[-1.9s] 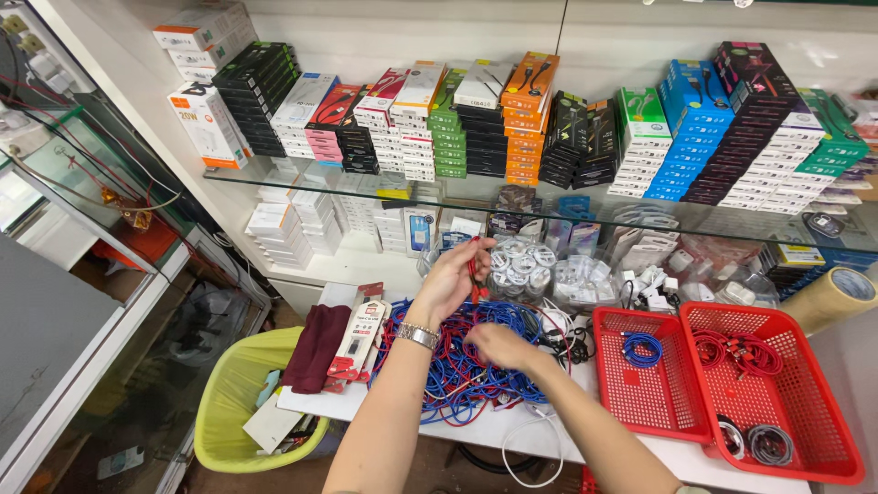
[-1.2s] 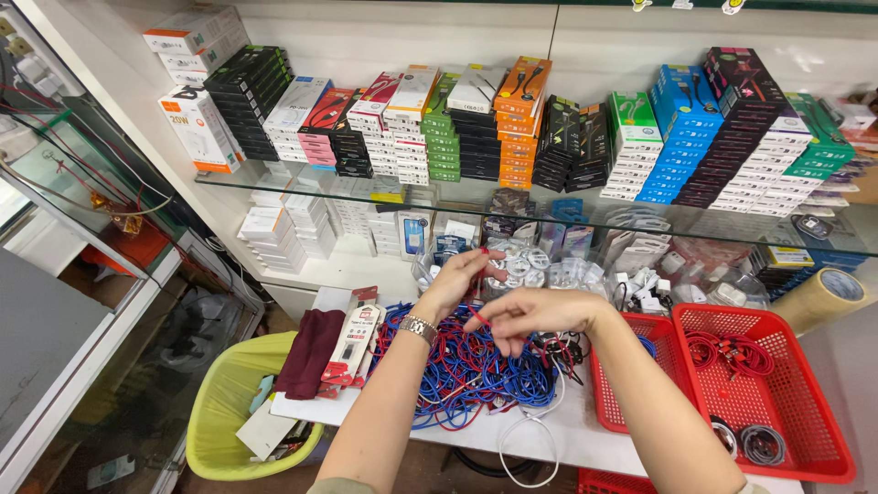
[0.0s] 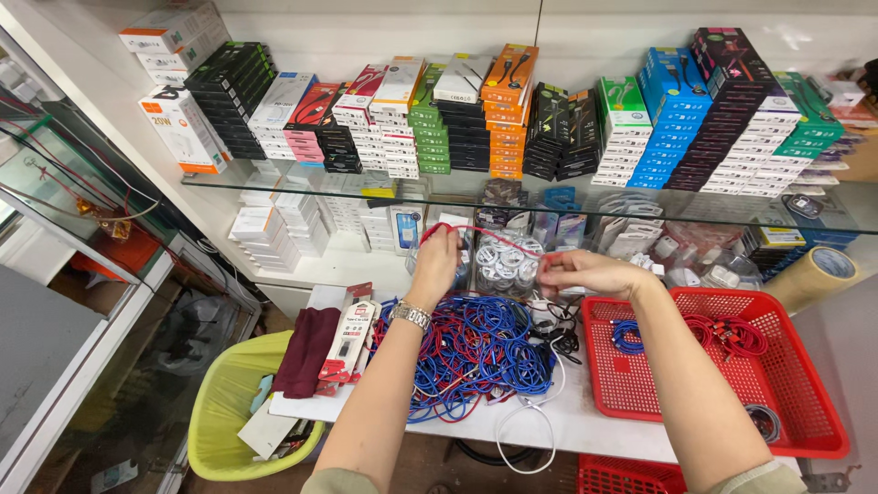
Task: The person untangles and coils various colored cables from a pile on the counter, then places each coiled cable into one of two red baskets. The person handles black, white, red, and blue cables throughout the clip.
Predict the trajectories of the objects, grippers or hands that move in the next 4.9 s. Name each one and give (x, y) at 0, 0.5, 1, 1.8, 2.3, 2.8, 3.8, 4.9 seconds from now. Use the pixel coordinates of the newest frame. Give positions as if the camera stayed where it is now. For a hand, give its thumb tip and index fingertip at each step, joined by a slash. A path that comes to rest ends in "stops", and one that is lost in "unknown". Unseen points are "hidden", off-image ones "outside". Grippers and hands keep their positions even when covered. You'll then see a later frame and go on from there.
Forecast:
red braided cable: (483, 232) (517, 225) (508, 241) (478, 257) (480, 264) (531, 265) (499, 234) (476, 257)
left hand: (456, 233)/(457, 244) (462, 271)/(461, 280) (447, 255)/(450, 269) (423, 211)/(430, 219) (429, 207)/(435, 209) (509, 282)/(507, 308) (485, 217)/(490, 237) (487, 254)/(485, 265)
right hand: (544, 279)/(544, 286) (587, 184)/(574, 195) (533, 266)/(553, 228) (503, 272)/(487, 288) (531, 284)/(520, 298) (588, 228)/(581, 232) (556, 248)/(548, 251) (490, 296)/(486, 294)

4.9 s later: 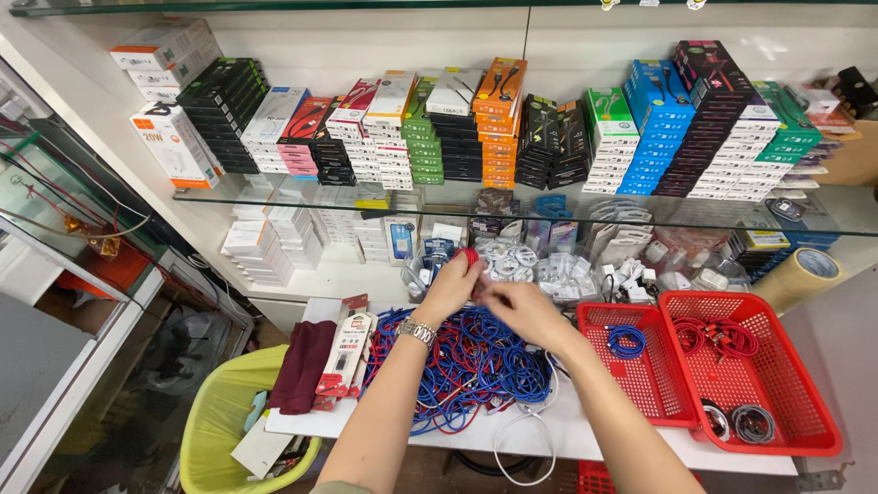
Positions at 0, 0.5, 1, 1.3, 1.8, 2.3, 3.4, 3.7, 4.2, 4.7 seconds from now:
red braided cable: (472, 263) (485, 296) (500, 290) (500, 289) (511, 308) (639, 349) (721, 341) stops
left hand: (482, 260)/(481, 271) (491, 266)/(496, 280) (497, 289)/(488, 287) (502, 288)/(499, 286) (508, 304)/(515, 301) (633, 344)/(638, 331) (720, 327)/(711, 319) (715, 299)/(714, 300) (594, 274)/(596, 276) (482, 278)/(488, 279)
right hand: (487, 302)/(483, 299) (506, 284)/(497, 279) (522, 281)/(524, 275) (511, 286)/(518, 279) (548, 302)/(537, 302) (664, 357)/(660, 344) (739, 340)/(748, 342) (745, 300)/(748, 298) (620, 278)/(623, 274) (501, 276)/(504, 275)

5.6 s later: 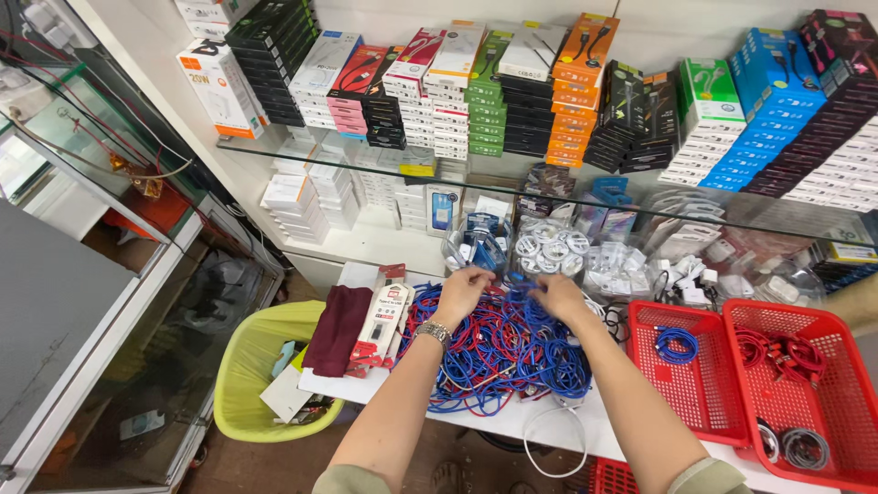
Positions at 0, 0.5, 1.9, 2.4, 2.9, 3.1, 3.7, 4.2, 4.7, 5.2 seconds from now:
blue braided cable: (516, 285) (551, 265) (545, 272) (548, 288) (561, 263) (552, 263) (570, 262) (547, 254) (565, 206) (533, 241)
left hand: (486, 277)/(491, 276) (532, 252)/(520, 223) (521, 263)/(521, 257) (550, 285)/(547, 281) (517, 273)/(516, 268) (558, 291)/(537, 275) (552, 267)/(561, 267) (529, 260)/(538, 260) (491, 251)/(494, 243) (467, 207)/(482, 205)
right hand: (527, 295)/(536, 289) (562, 255)/(559, 246) (564, 247)/(555, 245) (540, 250)/(543, 257) (591, 229)/(581, 235) (572, 237)/(553, 236) (591, 266)/(592, 264) (575, 250)/(563, 255) (639, 247)/(623, 255) (594, 268)/(583, 282)

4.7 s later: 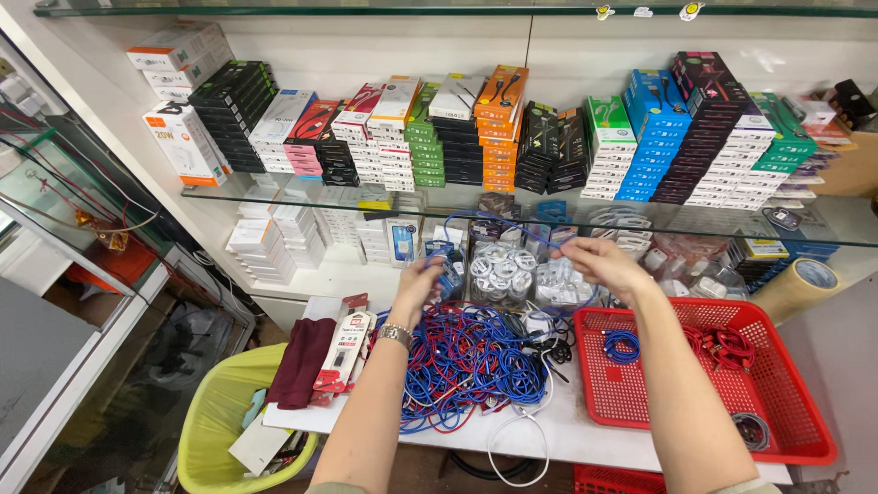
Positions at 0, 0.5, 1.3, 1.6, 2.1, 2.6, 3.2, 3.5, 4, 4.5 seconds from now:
blue braided cable: (501, 220) (476, 252) (470, 243) (491, 271) (519, 262) (510, 252) (526, 246) (516, 242) stops
left hand: (442, 267)/(445, 259) (416, 227)/(430, 226) (375, 234)/(387, 233) (490, 245)/(500, 250) (491, 263)/(505, 276) (477, 234)/(479, 257) (508, 252)/(506, 272) (502, 247)/(503, 268) (511, 226)/(532, 229) (502, 251)/(506, 265)
right hand: (564, 248)/(553, 257) (529, 270)/(522, 284) (595, 283)/(587, 299) (510, 281)/(507, 275) (549, 247)/(536, 255) (534, 261)/(530, 278) (537, 247)/(528, 249) (532, 243)/(527, 241) (556, 247)/(550, 252) (554, 236)/(543, 247)

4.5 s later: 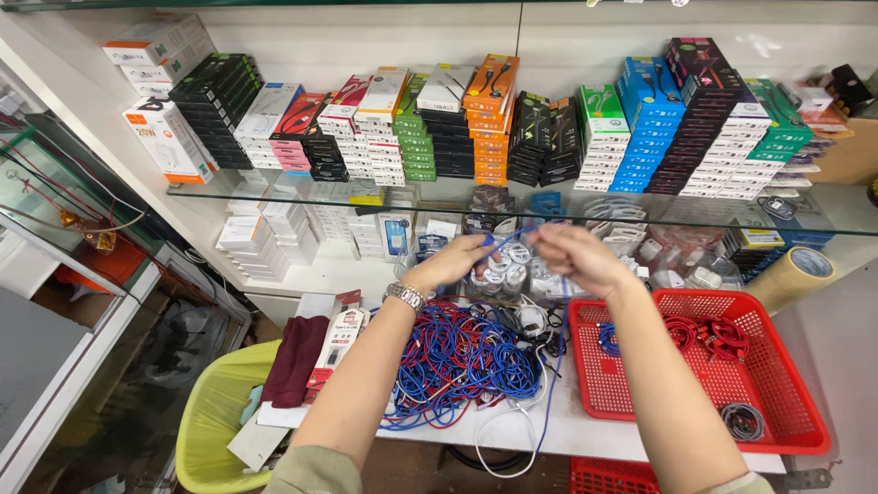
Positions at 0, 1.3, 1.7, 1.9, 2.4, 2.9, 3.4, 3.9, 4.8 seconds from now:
blue braided cable: (508, 239) (472, 236) (491, 233) (462, 231) (481, 228) (487, 257) (484, 279) (499, 280) (508, 303)
left hand: (493, 247)/(496, 261) (488, 241)/(482, 254) (491, 219)/(505, 228) (487, 233)/(489, 251) (485, 217)/(498, 227) (477, 235)/(480, 257) (493, 252)/(491, 283) (500, 274)/(502, 274) (511, 298)/(512, 294)
right hand: (544, 232)/(533, 243) (514, 272)/(507, 284) (504, 287)/(494, 294) (515, 283)/(504, 295) (484, 300)/(474, 305) (523, 265)/(514, 263) (496, 273)/(499, 254) (511, 266)/(512, 260) (517, 303)/(522, 296)

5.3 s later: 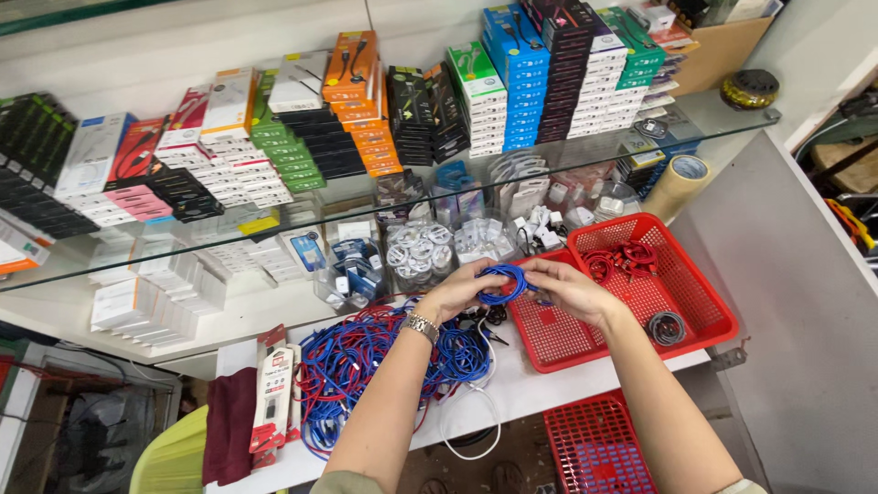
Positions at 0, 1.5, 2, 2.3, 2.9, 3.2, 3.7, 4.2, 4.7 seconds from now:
blue braided cable: (501, 284) (523, 291) stops
white cable with charger plug: (477, 386) (477, 386) (477, 386) (477, 367) (501, 281) (492, 243) (463, 236) (469, 246) (459, 232)
left hand: (504, 276)/(507, 273) (490, 268)/(496, 264) (441, 296)/(451, 291) (442, 310)/(450, 299) (470, 278)/(470, 266) (437, 289)/(440, 301) (415, 222)/(434, 234) (450, 295)/(444, 278) (424, 273)/(413, 254)
right hand: (527, 275)/(514, 276) (504, 263)/(506, 262) (481, 337)/(480, 338) (482, 314)/(476, 305) (483, 237)/(467, 227) (511, 199)/(507, 196) (444, 292)/(447, 291) (450, 228)/(448, 254) (470, 181)/(462, 215)

